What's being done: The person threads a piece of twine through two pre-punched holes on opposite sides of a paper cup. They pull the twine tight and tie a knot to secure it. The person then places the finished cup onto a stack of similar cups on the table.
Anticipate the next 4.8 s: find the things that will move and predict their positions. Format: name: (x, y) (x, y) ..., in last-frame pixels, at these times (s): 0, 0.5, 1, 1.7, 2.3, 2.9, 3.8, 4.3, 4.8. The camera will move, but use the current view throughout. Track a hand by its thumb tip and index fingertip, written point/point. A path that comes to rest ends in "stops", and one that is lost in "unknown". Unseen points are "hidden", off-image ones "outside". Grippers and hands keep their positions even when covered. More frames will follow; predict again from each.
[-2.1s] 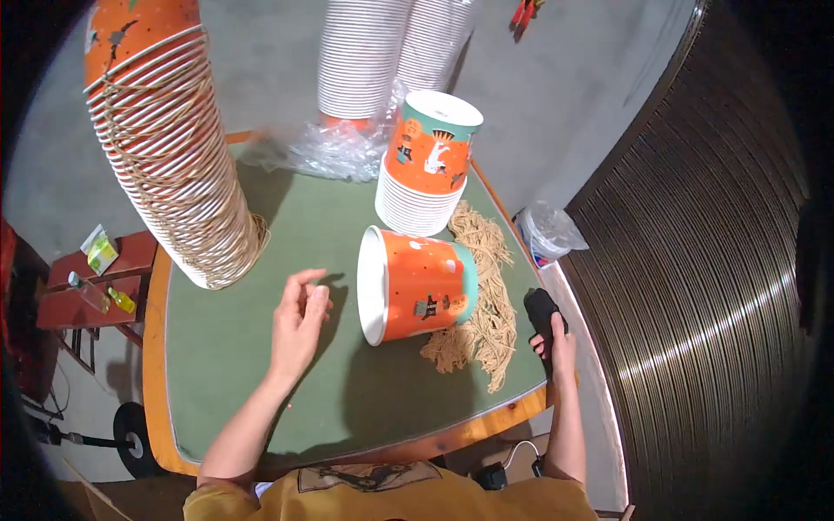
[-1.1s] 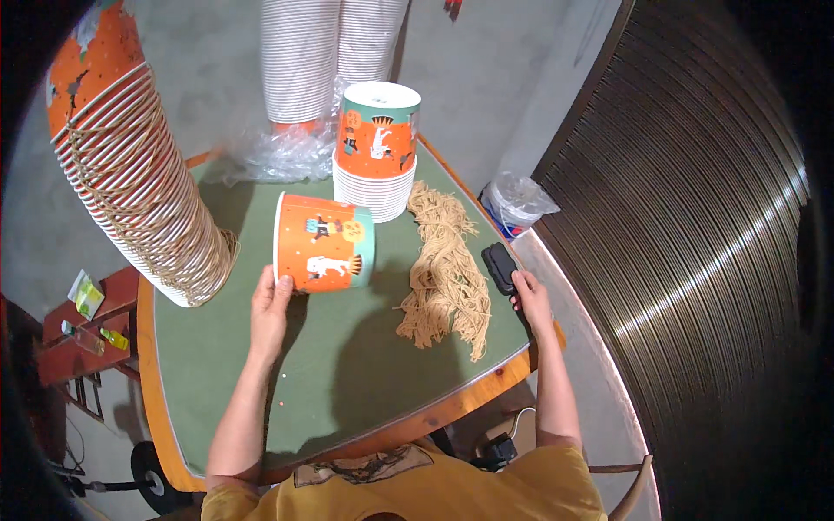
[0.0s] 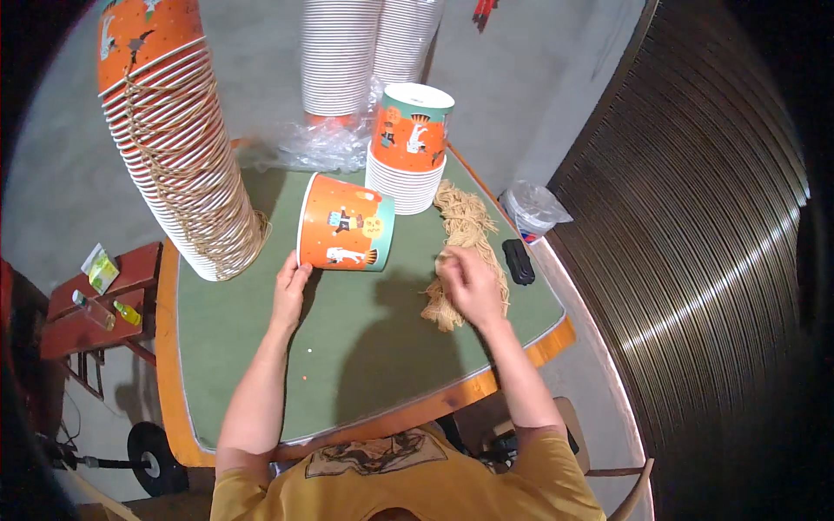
orange Halloween paper cup: (344, 225) (330, 215) (336, 212) (341, 215) (335, 215) (336, 215) (334, 213) (335, 216) (340, 219)
right hand: (445, 269)/(450, 251) (369, 275)/(378, 269) (370, 280)/(381, 271) (373, 278)/(383, 269) (374, 276)/(386, 270) (374, 276)/(386, 272) (374, 279)/(384, 268) stops

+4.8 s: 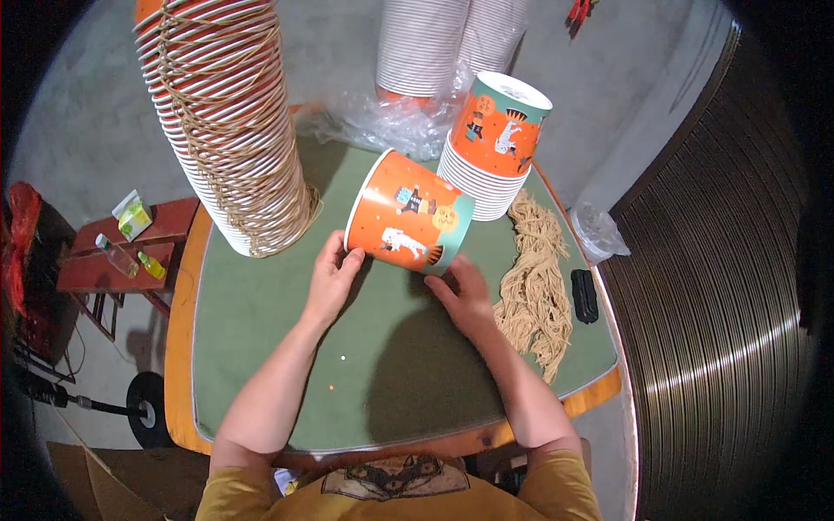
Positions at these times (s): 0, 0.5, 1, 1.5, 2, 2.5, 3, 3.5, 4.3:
orange Halloween paper cup: (408, 215) (406, 217) (408, 217) (410, 218) (410, 221) (405, 217) (400, 218) (404, 202) (380, 221)
left hand: (361, 248)/(362, 245) (362, 254)/(363, 242) (361, 254)/(364, 244) (362, 250)/(364, 244) (361, 252)/(363, 243) (361, 252)/(362, 242) (357, 247)/(357, 242) (397, 281)/(407, 257) (412, 304)/(440, 263)
right hand: (429, 280)/(441, 270) (429, 282)/(444, 273) (435, 281)/(445, 274) (437, 281)/(447, 277) (437, 280)/(448, 278) (430, 284)/(444, 279) (425, 287)/(437, 280) (466, 257)/(444, 247) (388, 236)/(383, 214)

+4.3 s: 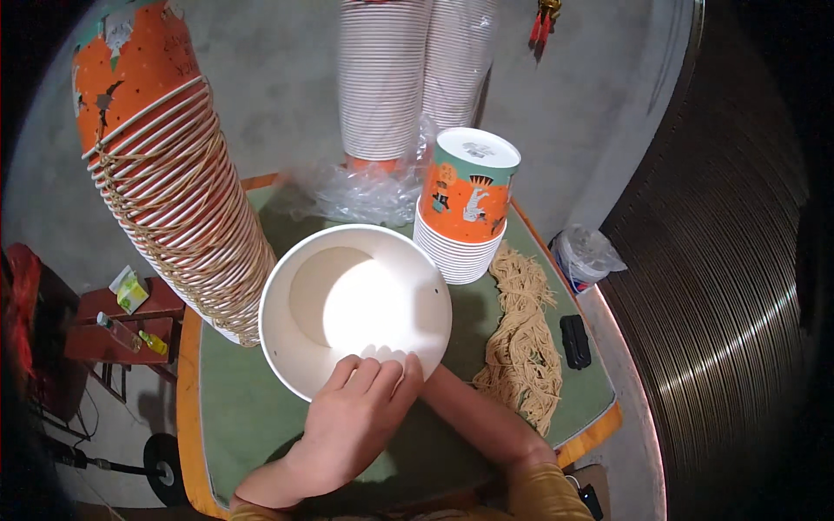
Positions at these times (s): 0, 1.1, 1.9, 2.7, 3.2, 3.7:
orange Halloween paper cup: (356, 310) (356, 271) (352, 282) (349, 308) stops
piece of tan twine: hidden hidden hidden hidden (464, 343) (407, 405)
left hand: (389, 399)/(411, 361) (272, 266)/(305, 259) (295, 271)/(305, 266) (381, 374)/(380, 334) (374, 375)/(382, 344) (352, 352)/(350, 341)
right hand: (369, 317)/(364, 292) (383, 306)/(415, 247) (419, 274)/(428, 262) (505, 370)/(506, 360) (385, 390)/(389, 379) (383, 323)/(371, 326)

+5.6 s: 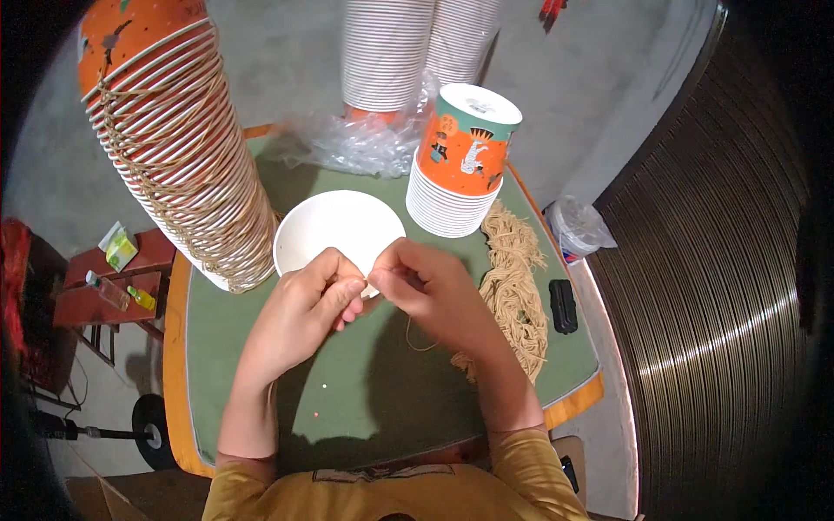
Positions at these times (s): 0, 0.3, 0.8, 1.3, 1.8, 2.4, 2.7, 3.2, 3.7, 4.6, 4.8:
orange Halloween paper cup: (340, 249) (340, 249) (340, 249) (340, 249) (356, 237) (344, 244) (337, 238) (334, 239) (331, 244) (322, 266) (331, 267)
left hand: (359, 278)/(353, 295) (358, 279)/(348, 286) (363, 269)/(354, 267) (370, 269)/(360, 267) (343, 261)/(341, 253) (351, 267)/(352, 237) (350, 267)/(351, 234) (354, 267)/(354, 235) (348, 259)/(356, 245) (362, 271)/(358, 270) (371, 276)/(365, 278)
right hand: (377, 278)/(383, 284) (377, 277)/(382, 277) (392, 262)/(393, 261) (394, 261)/(396, 260) (415, 233)/(417, 232) (380, 259)/(387, 251) (374, 263)/(383, 253) (375, 262)/(383, 252) (373, 263)/(382, 252) (377, 262)/(390, 262) (386, 260)/(402, 265)

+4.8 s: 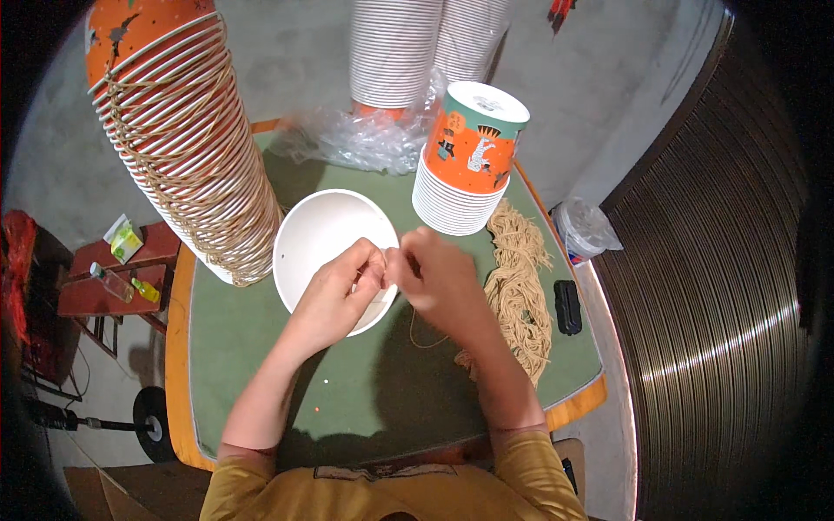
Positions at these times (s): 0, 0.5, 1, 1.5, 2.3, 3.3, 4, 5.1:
orange Halloween paper cup: (336, 260) (317, 254) (358, 279) (360, 282) (363, 277) (373, 274) stops
piece of tan twine: (412, 328) (413, 330) (422, 343) (416, 341) (413, 338) (412, 338) (416, 339) (450, 307)
left hand: (376, 271)/(371, 273) (368, 262)/(364, 265) (412, 301)/(407, 300) (401, 321)/(401, 313) (399, 308)/(397, 313) (405, 316)/(395, 319) (407, 314)/(401, 321) (402, 310)/(402, 317)
right hand: (392, 255)/(408, 261) (387, 256)/(394, 268) (414, 305)/(415, 311) (415, 307)/(420, 320) (412, 315)/(413, 335) (409, 301)/(404, 299) (426, 316)/(424, 304) (414, 324)/(413, 321)

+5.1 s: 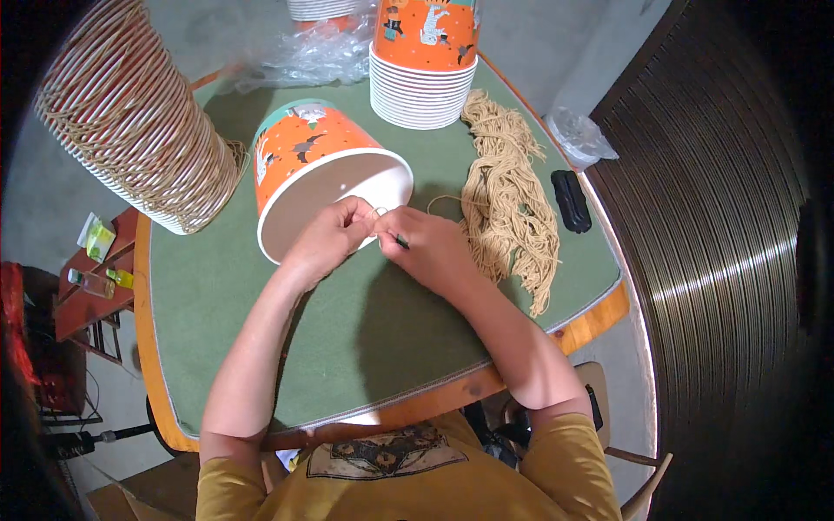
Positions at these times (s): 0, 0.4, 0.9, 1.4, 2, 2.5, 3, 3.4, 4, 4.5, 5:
piece of tan twine: (429, 208) (429, 207) (387, 250) (386, 250) (386, 251) (377, 221) (377, 233) (382, 238) (378, 235) (381, 237) (390, 247)
left hand: (371, 221)/(373, 230) (375, 228)/(374, 229) (367, 233)/(364, 227) (365, 222)/(358, 219) (370, 225)/(360, 221) (363, 216)/(360, 222) (355, 213)/(352, 219) (363, 214)/(363, 214) (370, 222)/(364, 220) (371, 236)/(367, 231) (367, 232)/(362, 234)
right hand: (387, 235)/(386, 231) (388, 235)/(383, 229) (389, 228)/(382, 218) (389, 230)/(381, 212) (383, 224)/(390, 221) (384, 227)/(392, 221) (386, 241)/(392, 231) (391, 242)/(397, 234) (384, 240)/(393, 235) (385, 235)/(393, 231) (404, 242)/(411, 228)

